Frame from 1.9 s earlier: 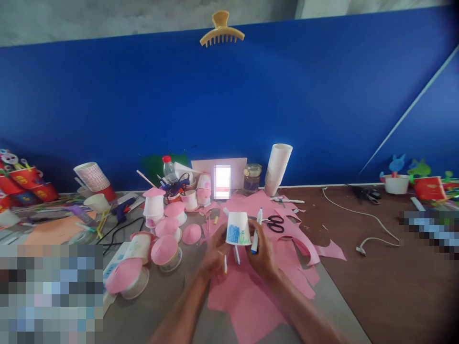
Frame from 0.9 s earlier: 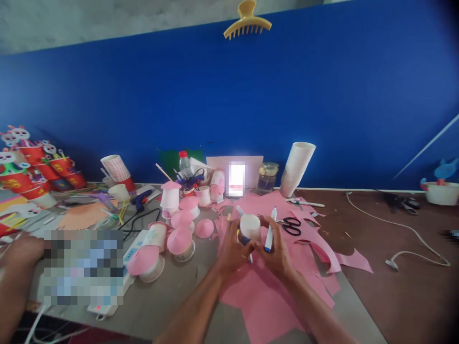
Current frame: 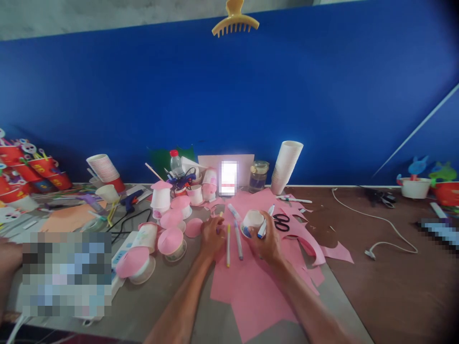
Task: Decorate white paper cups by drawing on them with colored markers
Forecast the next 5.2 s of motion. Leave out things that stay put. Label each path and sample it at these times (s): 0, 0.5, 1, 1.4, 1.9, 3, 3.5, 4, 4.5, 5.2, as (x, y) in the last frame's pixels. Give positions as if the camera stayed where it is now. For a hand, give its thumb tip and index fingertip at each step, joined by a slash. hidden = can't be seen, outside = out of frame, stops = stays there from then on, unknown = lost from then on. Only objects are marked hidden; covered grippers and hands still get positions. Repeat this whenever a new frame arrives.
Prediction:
blue marker with white barrel: (265, 223) (263, 224) (269, 224) (267, 224) (256, 231) (229, 247) (232, 245) stops
blue marker cap: hidden hidden hidden hidden hidden (218, 227) (223, 226) (227, 229) (228, 230) (238, 225)
left hand: (220, 230)/(225, 221) (223, 225)/(227, 221) (219, 223)/(223, 218) (213, 234)/(220, 225) (222, 231)/(224, 227) (222, 219)/(222, 216) (223, 220)/(225, 219) (228, 221)/(229, 220) (228, 222)/(232, 220) (209, 227)/(209, 218)
right hand: (252, 226)/(259, 212) (251, 228)/(256, 213) (252, 232)/(258, 214) (254, 234)/(258, 216) (244, 241)/(246, 223) (228, 266)/(217, 255) (230, 261)/(220, 251) (234, 256)/(221, 249) (235, 255)/(222, 249) (225, 262)/(225, 238)

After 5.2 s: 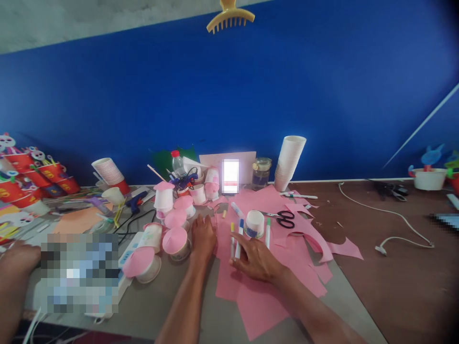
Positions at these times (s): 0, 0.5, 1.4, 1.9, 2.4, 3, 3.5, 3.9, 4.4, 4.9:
blue marker with white barrel: (239, 243) (236, 246) (234, 250) stops
shallow pink paper cone: (196, 224) (198, 222) (218, 220) (212, 222) (220, 227) stops
white and blue glue tube: (237, 210) (237, 210) (237, 210) (237, 210) (237, 210) (228, 207) (218, 204) (224, 220) (217, 220) (217, 219)
left hand: (213, 226)/(213, 217) (206, 220)/(210, 213) (218, 215)/(220, 211) (211, 212)/(212, 213) (223, 221)/(220, 217) (213, 214)/(212, 213) (206, 209)/(208, 206) (219, 219)/(223, 216) (213, 213)/(217, 212) (216, 215)/(222, 215)
right hand: (230, 261)/(229, 236) (237, 249)/(231, 231) (243, 236)/(239, 228) (248, 233)/(243, 229) (252, 217)/(249, 215) unknown

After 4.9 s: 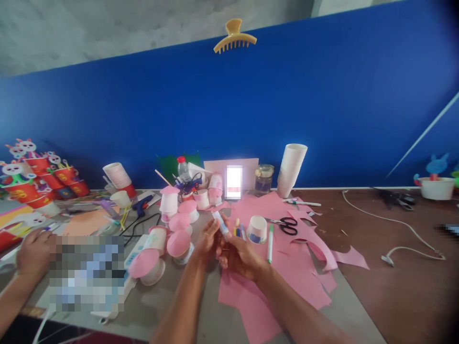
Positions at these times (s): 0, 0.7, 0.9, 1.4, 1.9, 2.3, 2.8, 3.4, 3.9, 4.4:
white and blue glue tube: (221, 224) (223, 227) (222, 226) (223, 226) (219, 224) (206, 218) (206, 218) (231, 227) (246, 227) (241, 231)
left hand: (220, 220)/(226, 220) (217, 219)/(226, 224) (220, 218)/(228, 227) (219, 217)/(226, 221) (208, 211)/(212, 218) (202, 208)/(208, 211) (204, 209)/(209, 212) (224, 223)/(229, 217) (218, 230)/(221, 216) (220, 234)/(220, 228)
right hand: (227, 232)/(222, 245) (229, 226)/(221, 242) (227, 230)/(221, 243) (227, 228)/(222, 247) (223, 245)/(221, 261) (215, 257)/(222, 269) (229, 241)/(225, 234) (228, 231)/(229, 233) (240, 229)/(241, 221) (237, 235)/(236, 222)

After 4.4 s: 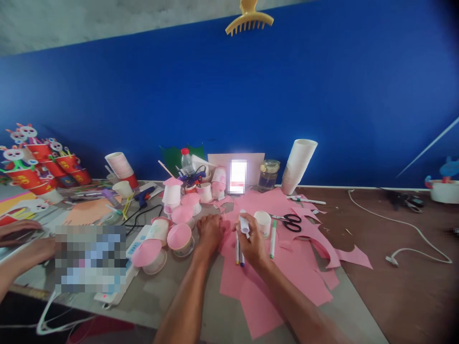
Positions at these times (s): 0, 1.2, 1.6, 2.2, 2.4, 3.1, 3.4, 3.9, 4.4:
shallow pink paper cone: (224, 227) (235, 225) (232, 222) (242, 225) (245, 224) (250, 232) (252, 232) (255, 237) (253, 239)
white and blue glue tube: (244, 225) (257, 217) (256, 218) (255, 238) (253, 237) (269, 229) (268, 221) (252, 223) (250, 223)
left hand: (221, 226)/(222, 221) (236, 219)/(240, 210) (232, 214)/(235, 210) (243, 219)/(246, 215) (244, 219)/(247, 216) (245, 223)/(248, 223) (248, 230)/(254, 229) (252, 232)/(260, 226) (250, 231)/(259, 225)
right hand: (239, 229)/(239, 215) (247, 220)/(254, 207) (249, 224)/(251, 210) (251, 244)/(245, 229) (249, 245)/(242, 230) (271, 230)/(268, 224) (271, 224)/(271, 227) (260, 230)/(257, 225) (260, 228)/(253, 228)

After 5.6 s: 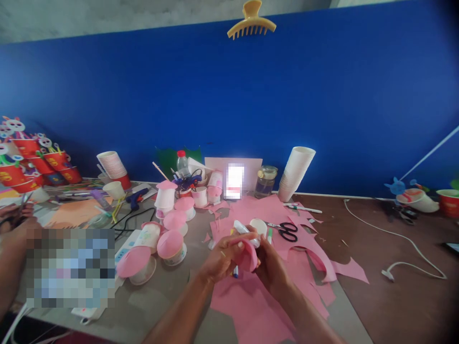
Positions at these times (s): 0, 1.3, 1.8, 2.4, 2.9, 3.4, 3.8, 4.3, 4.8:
shallow pink paper cone: (247, 255) (234, 236) (236, 237) (235, 236) (234, 232) (235, 235) (233, 232) (237, 237) (237, 236)
white and blue glue tube: (245, 233) (257, 250) (250, 248) (253, 243) (258, 245) (253, 242) (258, 245) (248, 244) (250, 246)
left hand: (245, 243)/(256, 236) (236, 227)/(238, 219) (246, 236)/(244, 223) (245, 236)/(246, 225) (236, 226)/(237, 220) (241, 239)/(240, 220) (237, 234)/(235, 216) (247, 242)/(248, 228) (241, 238)/(241, 224)
right hand: (260, 234)/(247, 237) (255, 255)/(259, 246) (252, 252)/(245, 246) (253, 247)/(249, 241) (257, 248)/(256, 240) (253, 246)/(251, 238) (257, 247)/(257, 240) (249, 248)/(246, 241) (251, 248)/(249, 241)

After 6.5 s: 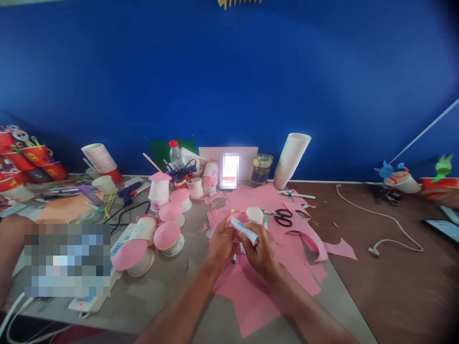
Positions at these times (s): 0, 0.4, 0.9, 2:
white and blue glue tube: (244, 230) (248, 230) (255, 226) (243, 230)
right hand: (245, 233)/(243, 226) (248, 232)/(247, 226) (255, 227)/(255, 221) (243, 233)/(242, 227)

